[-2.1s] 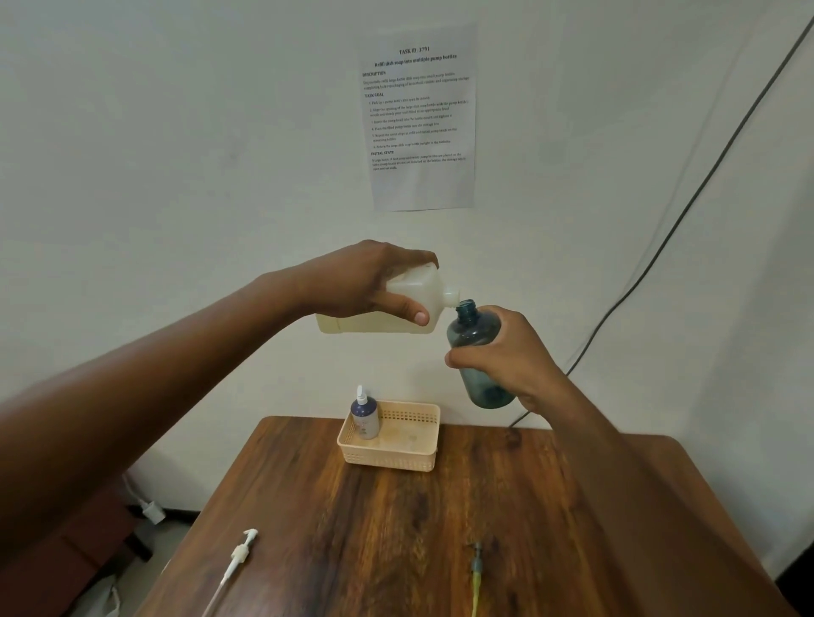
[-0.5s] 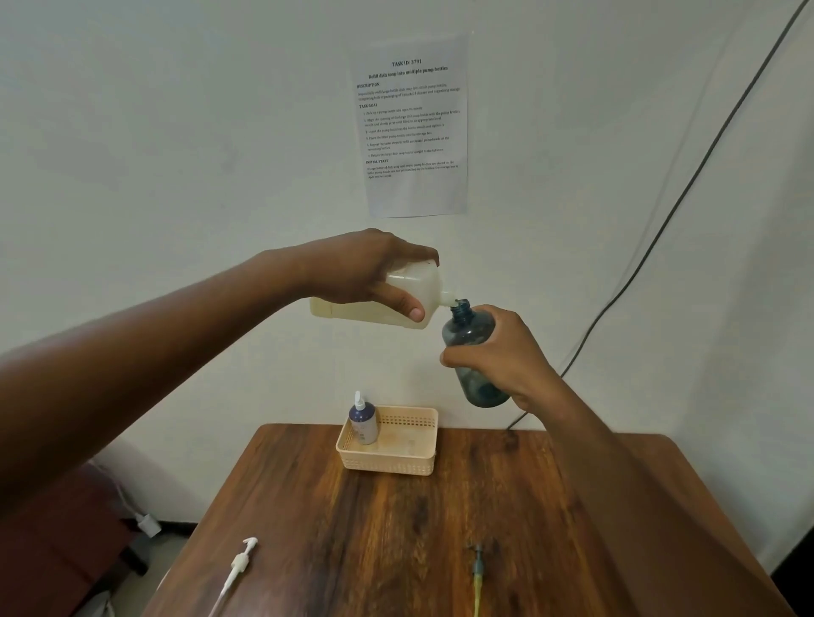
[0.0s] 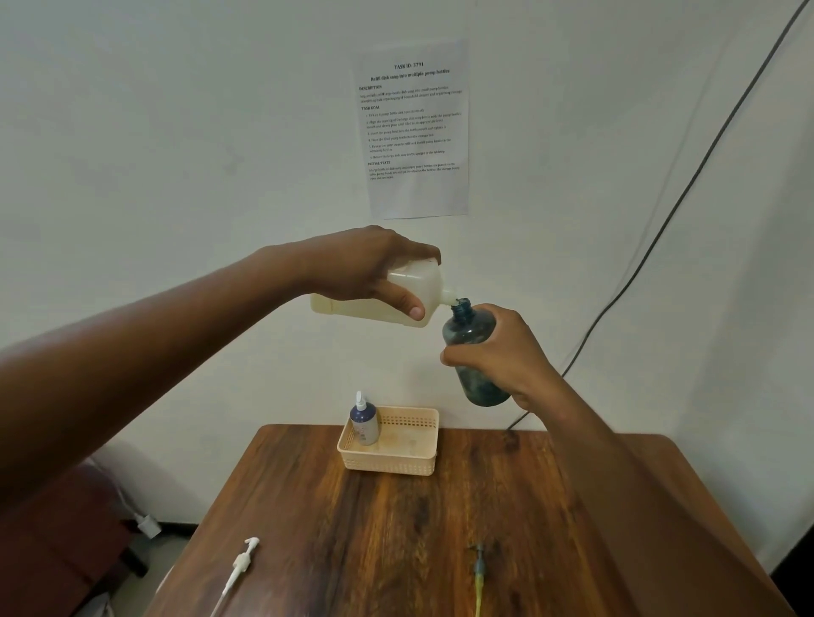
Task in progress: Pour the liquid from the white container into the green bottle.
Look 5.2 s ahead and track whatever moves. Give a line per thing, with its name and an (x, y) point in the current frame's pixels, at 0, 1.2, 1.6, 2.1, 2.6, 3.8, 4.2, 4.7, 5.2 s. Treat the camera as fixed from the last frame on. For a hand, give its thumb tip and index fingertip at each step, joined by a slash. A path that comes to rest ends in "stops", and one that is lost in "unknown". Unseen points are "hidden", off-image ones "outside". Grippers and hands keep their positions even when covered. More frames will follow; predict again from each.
white translucent container: (379, 299) (373, 295) (372, 290) (369, 279) (368, 276) (370, 267) (372, 263) stops
green bottle: (476, 355) (470, 354) (473, 351) (471, 342) (469, 341) stops
left hand: (428, 305)/(439, 253) (421, 303)/(436, 251) (423, 303)/(437, 249) (419, 293)/(438, 238) (420, 294)/(434, 245) (420, 289)/(433, 241) (418, 285)/(437, 235) (420, 285)/(439, 237) (425, 285)/(445, 241)
right hand: (441, 354)/(455, 323) (437, 353)/(450, 319) (438, 349)/(452, 315) (436, 340)/(452, 304) (436, 339)/(450, 305) (435, 334)/(451, 299) stops

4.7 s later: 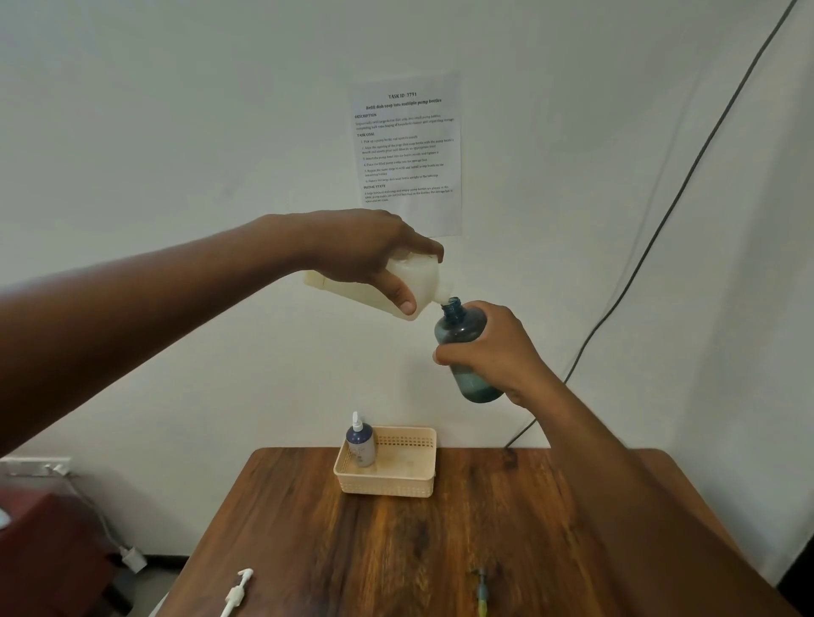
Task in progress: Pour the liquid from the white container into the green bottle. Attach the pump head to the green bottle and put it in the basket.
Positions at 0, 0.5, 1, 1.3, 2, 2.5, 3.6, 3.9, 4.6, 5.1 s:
white translucent container: (375, 285) (380, 285) (381, 285) (382, 285) (372, 286) (360, 290) (295, 420) (270, 488) (250, 595) (250, 593)
green bottle: (468, 352) (470, 354) (469, 354) (470, 354) (460, 356) (450, 349) (378, 398) (347, 445) (316, 482) (350, 477)
left hand: (421, 307)/(437, 260) (425, 307)/(442, 263) (424, 307)/(444, 262) (424, 307)/(445, 262) (413, 310)/(436, 263) (407, 300)/(420, 253) (301, 413)/(301, 381) (276, 494)/(275, 454) (241, 613)/(253, 567) (251, 600)/(253, 540)
right hand: (436, 351)/(450, 317) (438, 351)/(452, 316) (438, 351)/(450, 319) (439, 352)/(451, 319) (430, 354)/(443, 321) (416, 339)/(432, 314) (341, 401)/(372, 367) (313, 454)/(340, 413) (292, 495)/(311, 457) (323, 486)/(347, 447)

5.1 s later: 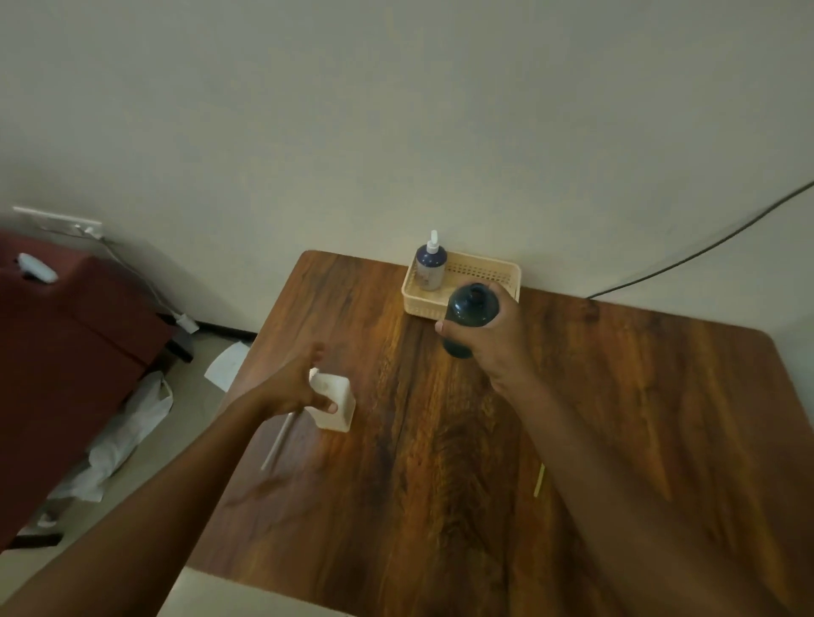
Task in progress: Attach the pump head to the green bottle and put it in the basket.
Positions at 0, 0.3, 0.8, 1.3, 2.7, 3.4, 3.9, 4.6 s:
green bottle: (468, 319) (556, 322) (686, 353) (688, 376) (677, 179) (696, 137) (714, 122) (737, 114)
left hand: (334, 408)/(327, 351) (409, 356)/(397, 302) (558, 392)/(546, 342) (559, 419)/(559, 414) outside outside outside outside
right hand: (434, 325)/(464, 282) (517, 322)/(554, 283) (644, 348)/(685, 317) (651, 372)/(684, 344) (634, 156)/(669, 110) (653, 108)/(690, 48) (676, 77)/(715, 29) (698, 58)/(756, 0)

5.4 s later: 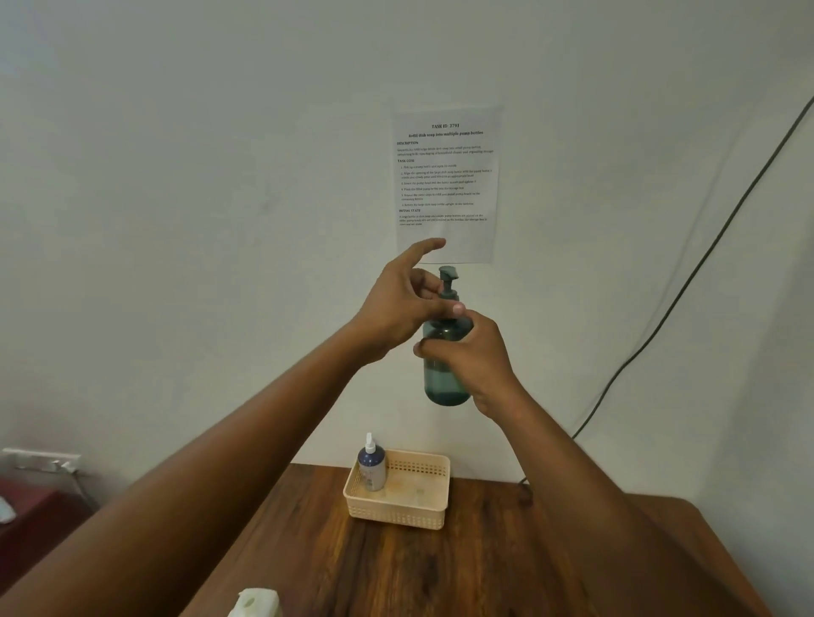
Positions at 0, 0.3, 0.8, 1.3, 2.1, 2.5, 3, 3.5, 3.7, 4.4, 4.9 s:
green bottle: (448, 360) (450, 361) (452, 359) (451, 361) (443, 376) (429, 394) (409, 421) (402, 452) (399, 461) (394, 466) (395, 469)
green pump head with yellow tube: (449, 296) (451, 300) (454, 299) (453, 301) (439, 316) (431, 345) (411, 391) (402, 433) (400, 445) (396, 449) (394, 448)
left hand: (459, 311)/(443, 242) (447, 310)/(443, 238) (446, 307)/(440, 237) (448, 311)/(454, 247) (444, 330)/(441, 282) (400, 347)/(389, 320) (369, 416)/(357, 394) (370, 458)/(362, 437) (367, 466)/(359, 446) (361, 481)/(353, 464) (347, 482)/(330, 460)
right hand: (414, 341)/(436, 315) (417, 343)/(438, 317) (419, 342)/(438, 318) (419, 343)/(437, 319) (415, 363)/(432, 331) (402, 380)/(428, 353) (385, 414)/(411, 393) (383, 454)/(402, 434) (383, 466)/(399, 447) (381, 471)/(395, 453) (364, 477)/(397, 440)

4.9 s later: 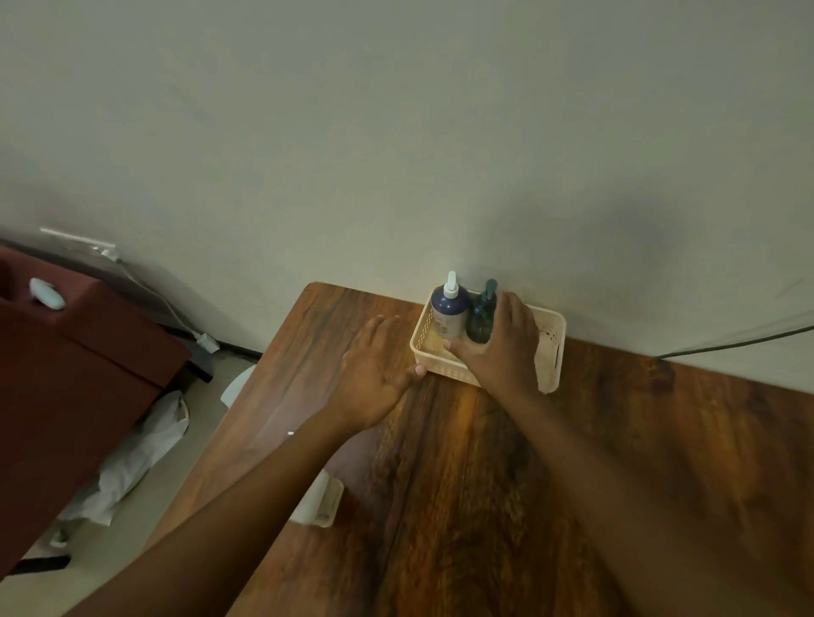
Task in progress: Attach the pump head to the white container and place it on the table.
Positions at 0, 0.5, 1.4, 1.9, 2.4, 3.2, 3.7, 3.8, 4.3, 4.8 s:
white translucent container: (319, 500) (319, 500) (311, 484) (345, 480) (431, 488) (813, 609) outside outside outside hidden
white pump head with tube: (291, 434) (291, 434) (291, 434) (309, 443) (371, 421) (729, 201) hidden hidden hidden hidden
left hand: (424, 359)/(395, 314) (307, 397)/(275, 340) (278, 428)/(265, 392) (300, 457)/(307, 438) (365, 443)/(369, 419) outside unknown
right hand: (445, 341)/(501, 292) (304, 494)/(340, 368) (292, 512)/(314, 442) (331, 508)/(348, 435) (413, 511)/(438, 432) (768, 615)/(807, 454) outside outside outside unknown

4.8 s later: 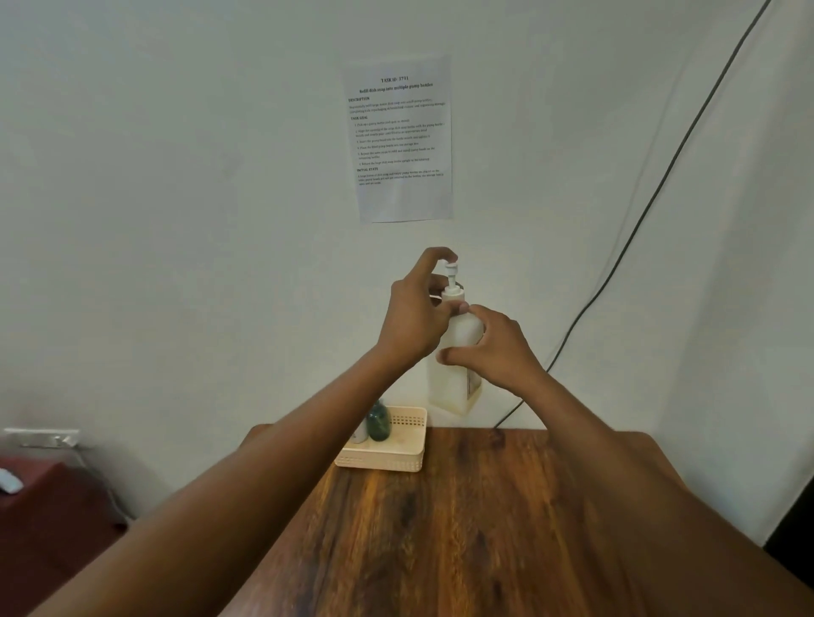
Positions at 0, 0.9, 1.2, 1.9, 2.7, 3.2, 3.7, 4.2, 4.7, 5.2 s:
white translucent container: (457, 361) (451, 352) (451, 350) (450, 339) (449, 333) (448, 329) (450, 331) (451, 334) (463, 326) (471, 334)
white pump head with tube: (453, 293) (444, 279) (447, 282) (449, 271) (448, 263) (448, 260) (448, 259) (452, 263) (459, 262) (473, 275)
left hand: (461, 303)/(453, 263) (456, 295)/(461, 252) (447, 290)/(452, 241) (449, 284)/(459, 270) (445, 270)/(455, 262) (445, 268)/(457, 259) (454, 269)/(450, 271) (464, 270)/(455, 279) (461, 269)/(469, 274) (457, 269)/(460, 269)
right hand: (437, 352)/(453, 315) (432, 340)/(448, 305) (433, 336)/(452, 303) (434, 325)/(448, 298) (437, 320)/(445, 294) (435, 317)/(444, 290) (437, 317)/(446, 297) (436, 316)/(451, 292) (455, 333)/(461, 294) (460, 333)/(481, 303)

